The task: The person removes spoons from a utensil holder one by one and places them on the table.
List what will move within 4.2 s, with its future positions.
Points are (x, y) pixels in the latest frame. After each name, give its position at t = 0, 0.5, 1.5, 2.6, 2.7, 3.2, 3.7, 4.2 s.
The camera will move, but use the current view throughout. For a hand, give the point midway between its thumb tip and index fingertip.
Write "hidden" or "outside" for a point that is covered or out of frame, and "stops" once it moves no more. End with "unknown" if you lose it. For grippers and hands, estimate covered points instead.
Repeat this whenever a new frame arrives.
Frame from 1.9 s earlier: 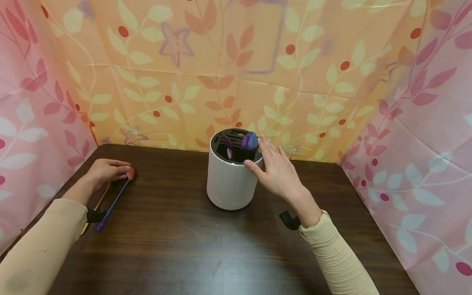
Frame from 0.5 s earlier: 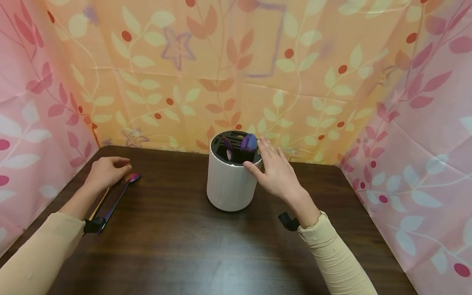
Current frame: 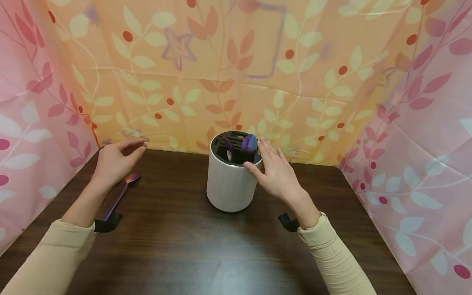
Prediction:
dark purple long spoon: (227, 147) (227, 147) (228, 147) (233, 146) (232, 146) (227, 142) (217, 135) (201, 129)
left hand: (143, 144) (172, 134) (223, 139) (226, 133) (225, 131) (213, 122) (194, 111) (168, 107)

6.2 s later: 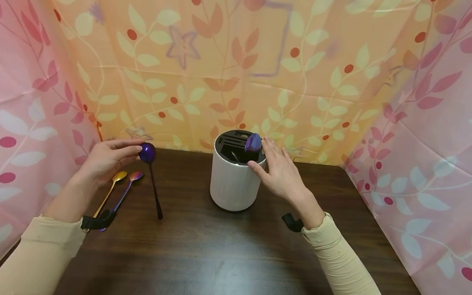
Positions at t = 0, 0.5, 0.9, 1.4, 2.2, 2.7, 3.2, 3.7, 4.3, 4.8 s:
dark purple long spoon: (153, 179) (142, 193) (139, 196) stops
left hand: (139, 145) (146, 159) (146, 164) (147, 166) (145, 169) (143, 172) (142, 173) (145, 168) (162, 151) (190, 149)

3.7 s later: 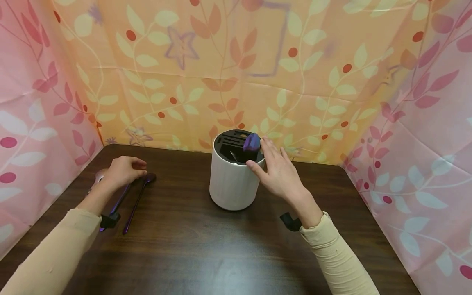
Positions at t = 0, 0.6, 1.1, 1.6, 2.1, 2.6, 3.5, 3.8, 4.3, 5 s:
left hand: (145, 168) (161, 150) (189, 149) (220, 154) (233, 154) (235, 152) (239, 154) (239, 152) (235, 144) (217, 129)

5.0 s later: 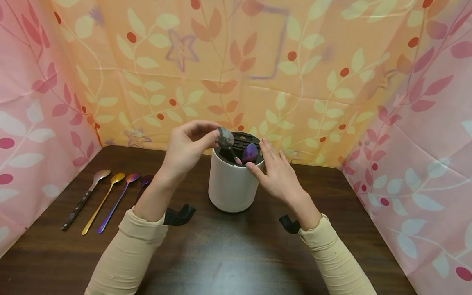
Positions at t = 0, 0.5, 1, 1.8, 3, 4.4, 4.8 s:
pink-handled spoon: (232, 150) (219, 142) (203, 140) (193, 168) (166, 200) (160, 198) (159, 199)
left hand: (218, 131) (195, 120) (168, 118) (165, 143) (171, 170) (162, 174) (162, 176)

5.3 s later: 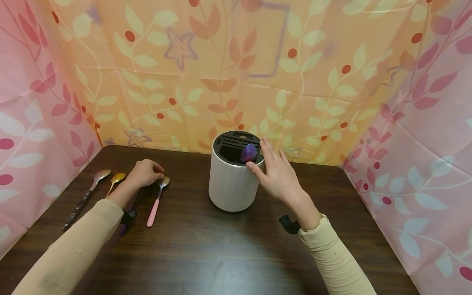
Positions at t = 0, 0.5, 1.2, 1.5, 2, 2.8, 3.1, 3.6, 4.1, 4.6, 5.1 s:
left hand: (161, 174) (169, 155) (189, 133) (210, 133) (239, 142) (247, 150) (247, 150) (248, 149) (244, 145) (240, 139) (232, 132)

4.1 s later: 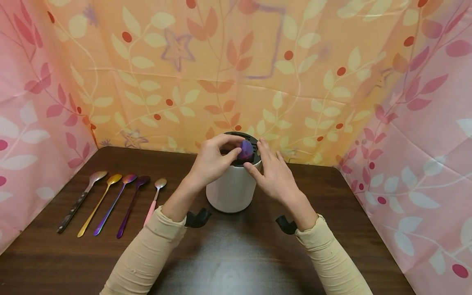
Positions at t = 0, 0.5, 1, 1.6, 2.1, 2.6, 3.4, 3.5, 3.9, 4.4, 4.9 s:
ornate iridescent spoon: (246, 152) (244, 152) (240, 149) (231, 143) (218, 132) (205, 134) (194, 163) (193, 167) (187, 180) (183, 195) (176, 203)
left hand: (241, 145) (237, 140) (229, 132) (209, 121) (187, 110) (166, 109) (167, 135) (168, 138) (173, 150) (178, 162) (178, 170)

